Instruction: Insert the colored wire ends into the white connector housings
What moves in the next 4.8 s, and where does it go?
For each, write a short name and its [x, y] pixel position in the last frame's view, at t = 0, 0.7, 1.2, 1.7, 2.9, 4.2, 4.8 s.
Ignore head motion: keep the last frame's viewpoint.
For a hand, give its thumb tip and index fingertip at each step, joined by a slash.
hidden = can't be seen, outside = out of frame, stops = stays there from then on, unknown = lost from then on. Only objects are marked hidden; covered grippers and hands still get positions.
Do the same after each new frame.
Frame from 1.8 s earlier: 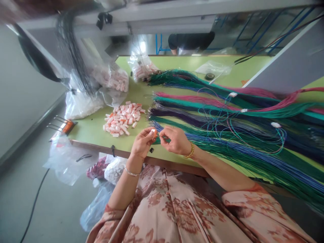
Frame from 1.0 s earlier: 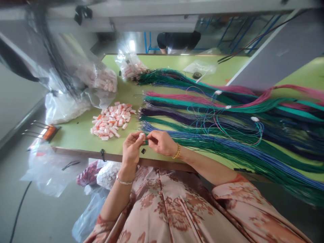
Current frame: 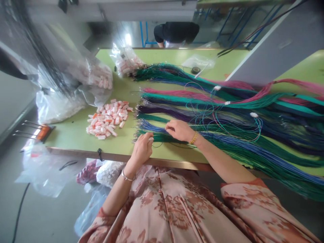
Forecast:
white connector housing: [151, 140] [148, 144] [146, 142] hidden [148, 134] [145, 135] [144, 135]
thin blue wire: hidden [158, 129] [148, 123] [140, 124] [153, 134] [154, 138] [153, 137]
right hand: [168, 130]/[167, 132] [160, 131]/[159, 131] [150, 126]/[150, 128] [142, 125]/[143, 126] [155, 137]/[158, 140] [152, 121]/[152, 122] [152, 116]/[151, 116]

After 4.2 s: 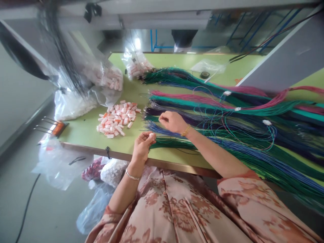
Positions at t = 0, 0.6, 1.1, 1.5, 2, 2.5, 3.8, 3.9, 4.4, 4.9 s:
thin dark green wire: hidden [158, 114] [154, 130] [159, 134] [160, 135] [158, 136] [161, 139] [162, 140] hidden hidden
thin dark purple wire: hidden hidden hidden hidden hidden hidden hidden [151, 113] [140, 115] [160, 131]
right hand: [160, 123]/[159, 124] [159, 117]/[159, 118] [156, 131]/[157, 132] [160, 137]/[161, 139] [161, 139]/[163, 140] [160, 139]/[161, 142] [159, 117]/[158, 117] [154, 117]/[152, 117] [141, 116]/[143, 118] [162, 135]/[163, 136]

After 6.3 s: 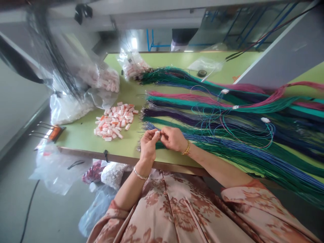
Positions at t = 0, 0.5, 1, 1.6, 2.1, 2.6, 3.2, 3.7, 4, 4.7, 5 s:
white connector housing: [157, 134] [154, 128] [154, 128] [154, 126] [156, 127] [157, 127] [158, 129] [160, 126] [158, 121] stops
thin gray wire: hidden [164, 106] [163, 102] [157, 122] [161, 126] [161, 127] [161, 128] [163, 126] [168, 124] [168, 123] hidden
thin teal wire: hidden hidden hidden hidden hidden hidden hidden hidden hidden [165, 94] [153, 103]
left hand: [160, 132]/[156, 132] [155, 126]/[153, 126] [155, 127]/[153, 127] [154, 125]/[152, 125] [157, 126]/[154, 125] [158, 127]/[155, 126] [160, 127]/[156, 128] [163, 124]/[158, 125] [159, 120]/[157, 120] stops
right hand: [162, 136]/[164, 138] [165, 109]/[165, 109] [165, 107]/[163, 107] [158, 125]/[159, 125] [163, 130]/[164, 131] [162, 131]/[165, 132] [161, 131]/[164, 133] [164, 128]/[165, 130] [167, 102]/[166, 104] [165, 96]/[165, 97] [154, 106]/[155, 107]

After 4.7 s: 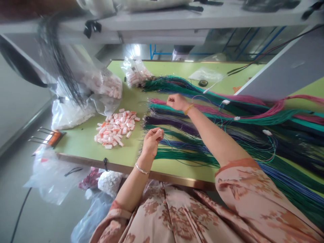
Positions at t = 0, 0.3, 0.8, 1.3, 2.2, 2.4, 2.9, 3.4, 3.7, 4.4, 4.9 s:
thin teal wire: [167, 103] [155, 112] [163, 129] [164, 130] [163, 131] [165, 129] [171, 129] hidden hidden hidden hidden
thin pink wire: hidden hidden hidden hidden hidden hidden [165, 104] [161, 102] [164, 101] [164, 123] [166, 124]
right hand: [167, 105]/[167, 106] [157, 115]/[158, 116] [165, 132]/[166, 134] [165, 132]/[167, 135] [164, 133]/[164, 134] [166, 126]/[166, 129] [167, 106]/[166, 106] [162, 105]/[161, 105] [164, 102]/[166, 100] [165, 124]/[165, 125] [167, 126]/[169, 128]

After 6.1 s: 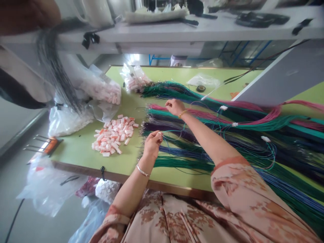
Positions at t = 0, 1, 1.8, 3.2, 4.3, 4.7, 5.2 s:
white connector housing: [159, 134] [160, 134] [160, 133] [162, 133] [253, 120] [248, 123] [248, 123]
thin pink wire: hidden [148, 108] [165, 132] [166, 132] hidden hidden hidden
left hand: [161, 133]/[158, 133] [161, 133]/[159, 133] [162, 133]/[159, 131] [164, 133]/[161, 132] [143, 134]/[144, 130] [126, 143]/[127, 142] [127, 145]/[129, 139]
right hand: [168, 108]/[166, 108] [151, 109]/[149, 109] [167, 134]/[167, 136] [167, 140]/[167, 134] [253, 124]/[255, 124] [184, 151]/[182, 151] [186, 162]/[184, 162]

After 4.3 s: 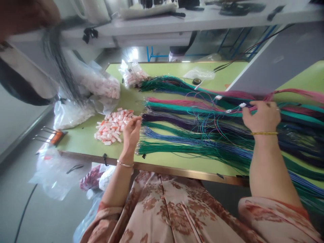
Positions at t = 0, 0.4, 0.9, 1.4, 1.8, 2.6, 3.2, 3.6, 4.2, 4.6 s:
white connector housing: hidden hidden hidden [124, 127] [165, 146] hidden hidden [145, 141] [141, 142] [142, 140]
thin blue wire: hidden hidden hidden hidden hidden hidden [172, 138] [144, 136] [147, 140] [148, 141]
left hand: [140, 121]/[142, 118] [125, 133]/[127, 133] [127, 134]/[129, 129] [129, 134]/[130, 129] [161, 147]/[167, 146] [162, 152]/[165, 152] [150, 148]/[154, 148] [144, 146]/[147, 144] [139, 139]/[140, 139] [142, 142]/[142, 138]
right hand: [241, 109]/[243, 108] [179, 138]/[178, 138] [181, 148]/[180, 148] [188, 146]/[185, 146] [192, 142]/[193, 145] [188, 143]/[189, 143] [174, 142]/[173, 140] [146, 139]/[147, 138] [148, 143]/[150, 143] [150, 144]/[152, 147]

